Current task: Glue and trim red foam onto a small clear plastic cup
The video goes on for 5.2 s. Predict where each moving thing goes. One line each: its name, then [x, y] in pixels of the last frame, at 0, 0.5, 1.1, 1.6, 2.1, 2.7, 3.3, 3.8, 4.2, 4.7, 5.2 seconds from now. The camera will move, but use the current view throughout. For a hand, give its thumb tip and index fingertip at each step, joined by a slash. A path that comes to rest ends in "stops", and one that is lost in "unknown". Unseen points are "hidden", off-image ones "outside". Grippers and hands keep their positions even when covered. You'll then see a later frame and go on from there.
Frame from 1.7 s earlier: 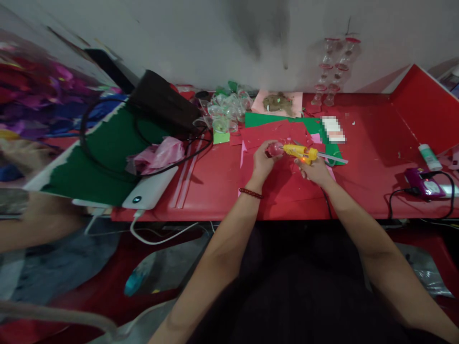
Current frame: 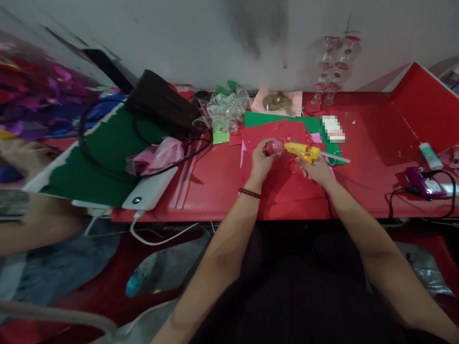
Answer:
yellow hot glue gun: [302, 151] [360, 147] [372, 154] stops
small clear plastic cup with red foam: [274, 147] [281, 152] [283, 160] stops
small clear plastic cup: hidden hidden hidden hidden hidden [257, 124] [280, 145] [281, 147] [281, 151] stops
left hand: [280, 155]/[275, 142] [285, 160]/[281, 147] [284, 167]/[283, 155] [254, 140]/[250, 131] [234, 124]/[229, 127] [255, 130]/[252, 130] [272, 146]/[273, 149] [274, 148]/[276, 152] [276, 153]/[277, 157] [275, 154]/[278, 157] [278, 156]/[279, 154]
right hand: [291, 156]/[301, 164] [344, 153]/[349, 153] [372, 156]/[380, 153] [301, 164]/[288, 163] [306, 159]/[295, 160] [293, 142]/[294, 148] [292, 149]/[289, 136] [286, 151]/[281, 143] [285, 153]/[281, 147] [284, 155]/[280, 148] [287, 157]/[281, 149]

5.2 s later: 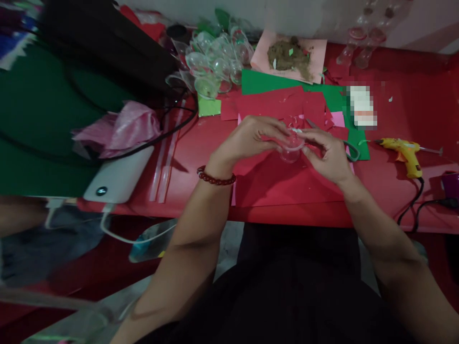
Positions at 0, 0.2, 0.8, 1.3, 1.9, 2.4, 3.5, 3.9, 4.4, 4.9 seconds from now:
small clear plastic cup with red foam: [290, 155] [290, 155] [295, 134] [310, 124] [319, 132] [316, 133] [309, 147] [311, 148] [312, 148] [319, 140]
small clear plastic cup: [292, 141] [290, 141] [308, 126] [323, 127] [328, 135] [325, 135] [321, 147] [321, 149] [322, 149] [329, 140]
left hand: [290, 149]/[291, 143] [283, 155]/[284, 118] [296, 149]/[297, 120] [310, 120]/[309, 112] [311, 106]/[316, 124] [301, 106]/[318, 108] [301, 110]/[320, 109] [300, 110]/[320, 109] [304, 110]/[320, 110] [310, 119]/[315, 114]
right hand: [300, 148]/[293, 136] [304, 148]/[294, 134] [307, 139]/[307, 138] [334, 123]/[324, 102] [340, 125]/[318, 121] [337, 124]/[318, 121] [334, 121]/[314, 105] [338, 121]/[313, 106] [329, 123]/[314, 105] [365, 106]/[332, 106]

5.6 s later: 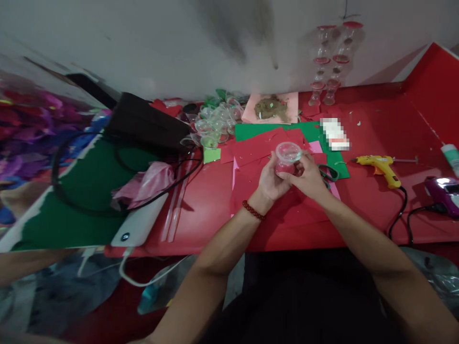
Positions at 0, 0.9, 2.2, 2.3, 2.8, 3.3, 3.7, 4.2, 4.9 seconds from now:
small clear plastic cup with red foam: [285, 168] [298, 164] [290, 164] [291, 164] [290, 164] [288, 160] [284, 160] [286, 164] [288, 166]
small clear plastic cup: [288, 154] [283, 157] [292, 154] [292, 154] [292, 154] [295, 151] [296, 157] [298, 160] [298, 163]
left hand: [276, 150]/[293, 147] [281, 150]/[291, 147] [283, 150]/[286, 147] [284, 151]/[286, 147] [284, 151]/[287, 148] [301, 170]/[291, 145] [294, 165]/[290, 150] [301, 169]/[296, 156] [305, 175]/[300, 162]
right hand: [278, 174]/[284, 159] [290, 173]/[289, 155] [295, 156]/[293, 147] [295, 156]/[294, 148] [295, 156]/[293, 150] [301, 152]/[296, 148] [286, 171]/[290, 139] [291, 168]/[289, 144] [292, 174]/[283, 151]

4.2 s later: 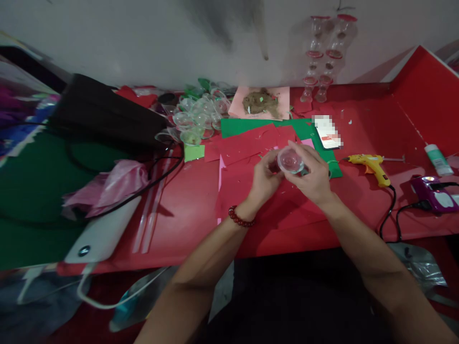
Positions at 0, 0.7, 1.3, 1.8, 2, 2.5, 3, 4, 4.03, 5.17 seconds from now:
small clear plastic cup with red foam: [278, 163] [280, 166] [278, 164] [279, 164] [279, 165] [282, 160] [282, 160] [287, 156] [287, 156] [265, 154]
small clear plastic cup: [290, 160] [291, 163] [289, 160] [290, 163] [290, 163] [298, 151] [296, 155] [275, 139] [276, 139] [272, 141]
left hand: [294, 169]/[288, 155] [298, 176]/[293, 162] [295, 171]/[288, 156] [290, 173]/[289, 158] [287, 174]/[289, 159] [292, 167]/[286, 152] [291, 166]/[286, 148] [280, 152]/[280, 150] [277, 149]/[280, 150] [282, 160]/[274, 144]
right hand: [284, 168]/[281, 143] [284, 174]/[276, 150] [278, 178]/[277, 141] [279, 172]/[274, 148] [280, 171]/[276, 149] [299, 156]/[295, 127] [302, 148]/[293, 130] [278, 166]/[281, 148] [278, 166]/[282, 148] [314, 157]/[318, 141]

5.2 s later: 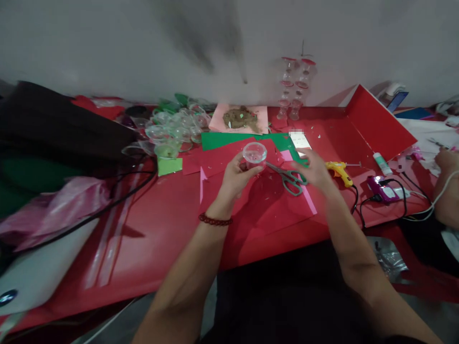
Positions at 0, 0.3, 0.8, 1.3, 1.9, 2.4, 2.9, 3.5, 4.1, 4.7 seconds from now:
yellow hot glue gun: [339, 170] [338, 163] [335, 144] [286, 154] [286, 161] stops
small clear plastic cup: [255, 153] [252, 148] hidden hidden [257, 157] [258, 160] stops

